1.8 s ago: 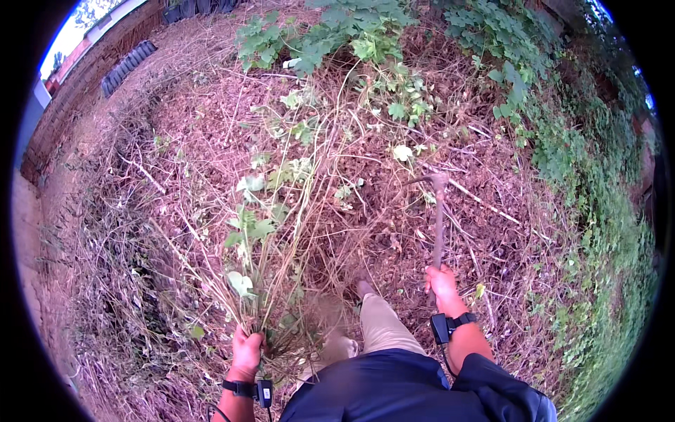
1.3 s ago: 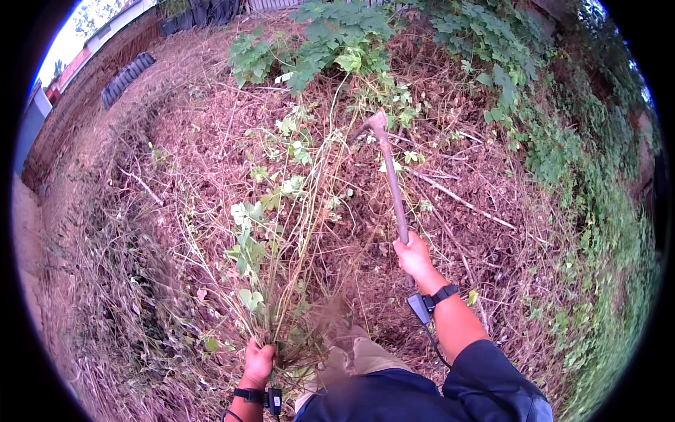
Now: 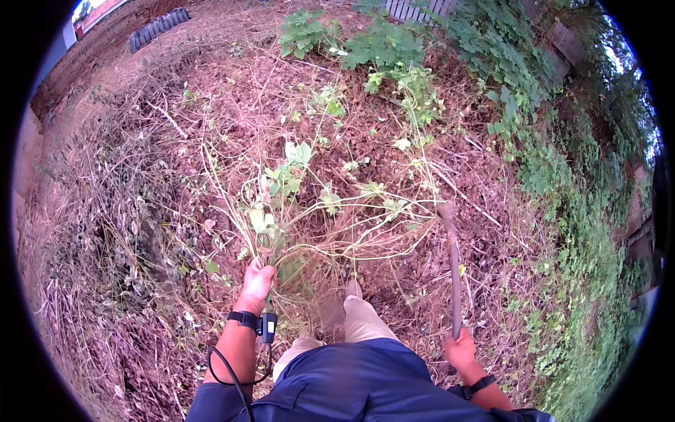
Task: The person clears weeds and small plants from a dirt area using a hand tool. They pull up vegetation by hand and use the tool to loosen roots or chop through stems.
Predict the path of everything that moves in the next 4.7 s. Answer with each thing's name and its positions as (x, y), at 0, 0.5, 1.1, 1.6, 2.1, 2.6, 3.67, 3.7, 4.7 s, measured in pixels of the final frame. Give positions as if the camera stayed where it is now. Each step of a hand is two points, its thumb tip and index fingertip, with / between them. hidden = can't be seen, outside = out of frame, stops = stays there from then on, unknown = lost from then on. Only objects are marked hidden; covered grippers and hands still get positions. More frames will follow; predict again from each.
hooked hand tool with wooden handle: (456, 274) (428, 187) (385, 189) (357, 189) (370, 180) (412, 206) (435, 215) (437, 211) (419, 181)
bundle of leafy green vines: (269, 232) (264, 253) (270, 262) (266, 269) (276, 269) (321, 209) (324, 223) (322, 222) (313, 214)
left hand: (272, 270)/(275, 258) (265, 292)/(266, 282) (273, 302)/(273, 296) (277, 313)/(277, 302) (282, 310)/(283, 302) (324, 232)/(322, 228) (330, 260)/(328, 246) (327, 263)/(326, 249) (321, 250)/(320, 240)
right hand: (449, 339)/(451, 339) (417, 220)/(418, 223) (369, 196)/(372, 198) (347, 191)/(345, 194) (365, 189)/(360, 190) (402, 247)/(401, 242) (418, 251)/(418, 251) (421, 245)/(421, 245) (412, 195)/(409, 198)

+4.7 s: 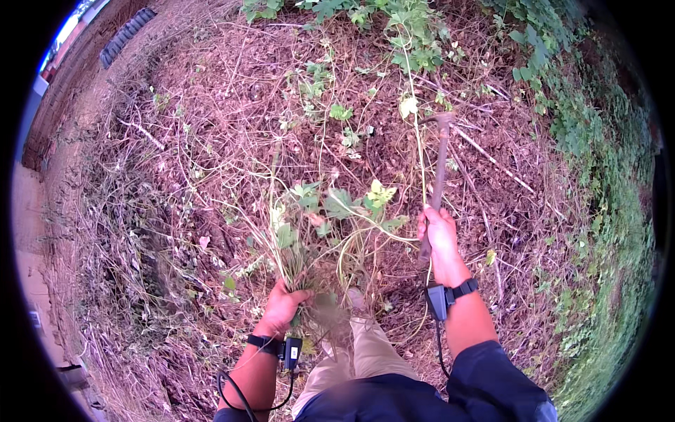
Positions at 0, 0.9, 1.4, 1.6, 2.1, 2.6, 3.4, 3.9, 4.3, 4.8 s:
hooked hand tool with wooden handle: (439, 184) (417, 230) (366, 237) (355, 183) (330, 219) (472, 341) (304, 324) (374, 268) (400, 216) (452, 351)
bundle of leafy green vines: (295, 248) (355, 212) (214, 331) (230, 376) (217, 384) (248, 296) (238, 329) (176, 366) (172, 369) (146, 341)
left hand: (309, 295)/(309, 280) (368, 228)/(366, 231) (222, 369)/(222, 367) (238, 416)/(239, 416) (221, 420)/(221, 418) (267, 321)/(266, 322) (261, 356)/(261, 348) (166, 395)/(172, 400) (157, 401)/(162, 405) (134, 367)/(138, 370)
right hand: (428, 205)/(425, 209) (380, 316)/(385, 311) (351, 295)/(352, 290) (331, 217)/(334, 215) (329, 220)/(327, 228) (429, 372)/(431, 372) (310, 371)/(314, 370) (370, 298)/(368, 303) (397, 237)/(401, 242) (446, 392)/(447, 397)

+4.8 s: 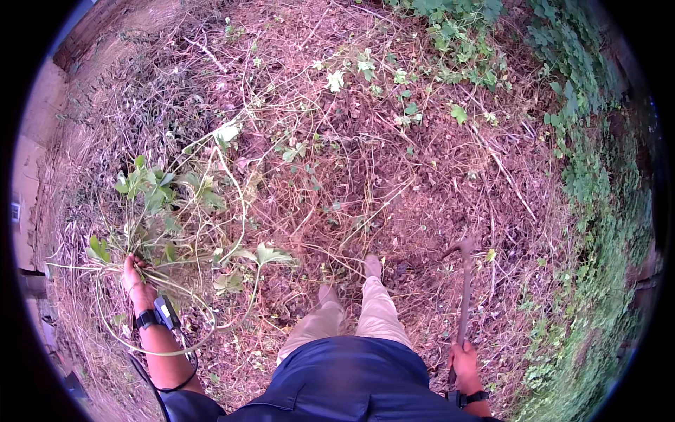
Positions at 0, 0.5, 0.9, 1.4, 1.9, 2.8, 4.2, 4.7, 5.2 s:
hooked hand tool with wooden handle: (465, 301) (456, 146) (380, 99) (439, 269) (400, 164) (348, 201) (462, 244) (429, 234) (391, 199)
bundle of leafy green vines: (158, 227) (155, 276) (171, 306) (154, 291) (143, 413) outside (72, 143) (77, 221) (209, 411)
left hand: (128, 253)/(132, 258) (140, 315)/(138, 315) (165, 348)/(161, 349) (142, 318)/(136, 315) outside unknown
right hand: (453, 344)/(454, 349) (448, 198)/(447, 200) (385, 130)/(388, 136) (443, 309)/(444, 314) (404, 203)/(405, 209) (359, 229)/(362, 233) (466, 279)/(465, 287) (441, 264)/(442, 270) (406, 221)/(409, 230)

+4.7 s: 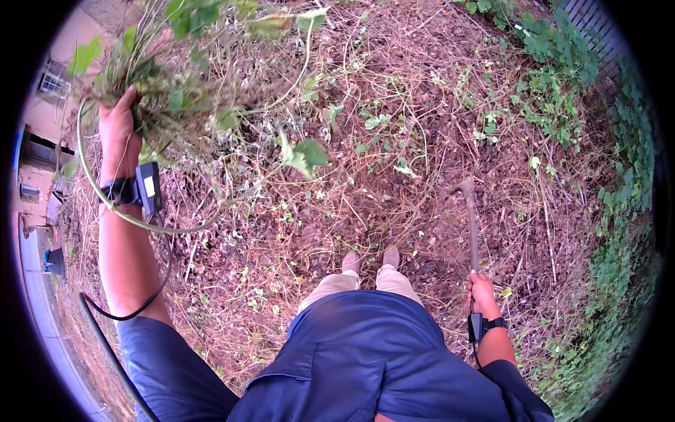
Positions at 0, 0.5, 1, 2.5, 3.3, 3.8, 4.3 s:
hooked hand tool with wooden handle: (474, 241) (454, 196) (446, 200) (513, 208) (490, 126) (482, 116) (488, 127)
bundle of leafy green vines: (169, 84) (200, 319) (249, 402) hidden hidden hidden hidden
right hand: (472, 272)/(470, 278) (459, 221)/(459, 230) (454, 228)/(453, 235) (510, 230)/(510, 235) (497, 151)/(499, 155) (493, 138)/(494, 141) (505, 147)/(504, 151)

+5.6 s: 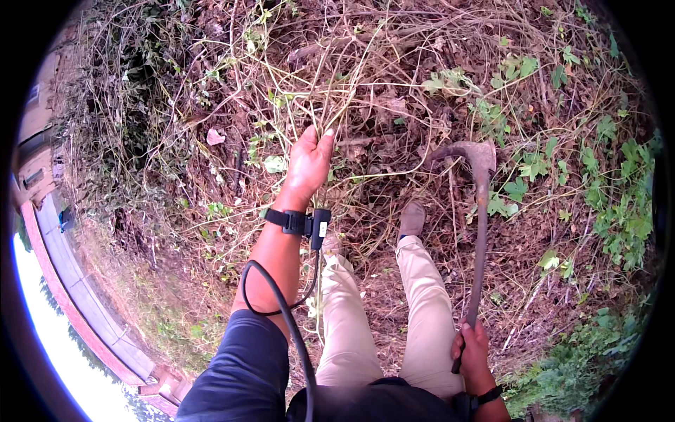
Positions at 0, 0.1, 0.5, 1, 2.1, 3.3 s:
hooked hand tool with wooden handle: (481, 243) (484, 237) (488, 234) (401, 182) (440, 216) (390, 196)
bunch of thin, mostly bare vine stems: (320, 114) (314, 121) (307, 162) (290, 152) (295, 137) (320, 147)
left hand: (330, 134)/(329, 136) (321, 148)/(322, 153) (305, 199)/(305, 211) (293, 192)/(296, 198) (290, 179)/(292, 185) (312, 204)/(313, 211)
right hand: (466, 326)/(461, 324) (466, 324)/(462, 322) (469, 310)/(464, 310) (398, 225)/(398, 231) (441, 285)/(440, 292) (404, 245)/(403, 252)

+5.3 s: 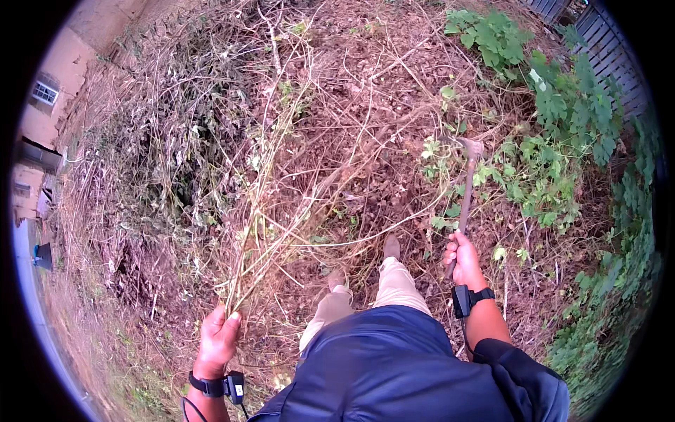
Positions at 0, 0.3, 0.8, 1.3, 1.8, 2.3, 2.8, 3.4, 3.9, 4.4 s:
hooked hand tool with wooden handle: (466, 203) (446, 203) (372, 238) (390, 307) (427, 367) (341, 393) (329, 402) (359, 390) (358, 397) (342, 405)
bunch of thin, mostly bare vine stems: (258, 248) (292, 236) (313, 255) (347, 307) (372, 367) (302, 376) (297, 381) (331, 384) (288, 373) (216, 376)
left hand: (238, 314)/(239, 320) (285, 291)/(284, 295) (330, 309)/(319, 307) (362, 365)/(350, 359) (348, 411)/(352, 403) (279, 396)/(271, 366) (278, 395)/(282, 377) (331, 405)/(340, 403) (288, 382)/(289, 385) (207, 384)/(209, 387)
right hand: (458, 231)/(452, 238) (433, 229)/(432, 238) (350, 245)/(341, 250) (384, 302)/(378, 310) (407, 379)/(402, 382) (321, 400)/(321, 400) (306, 410)/(305, 408) (324, 408)/(327, 403) (339, 413)/(339, 408) (330, 406)/(329, 407)

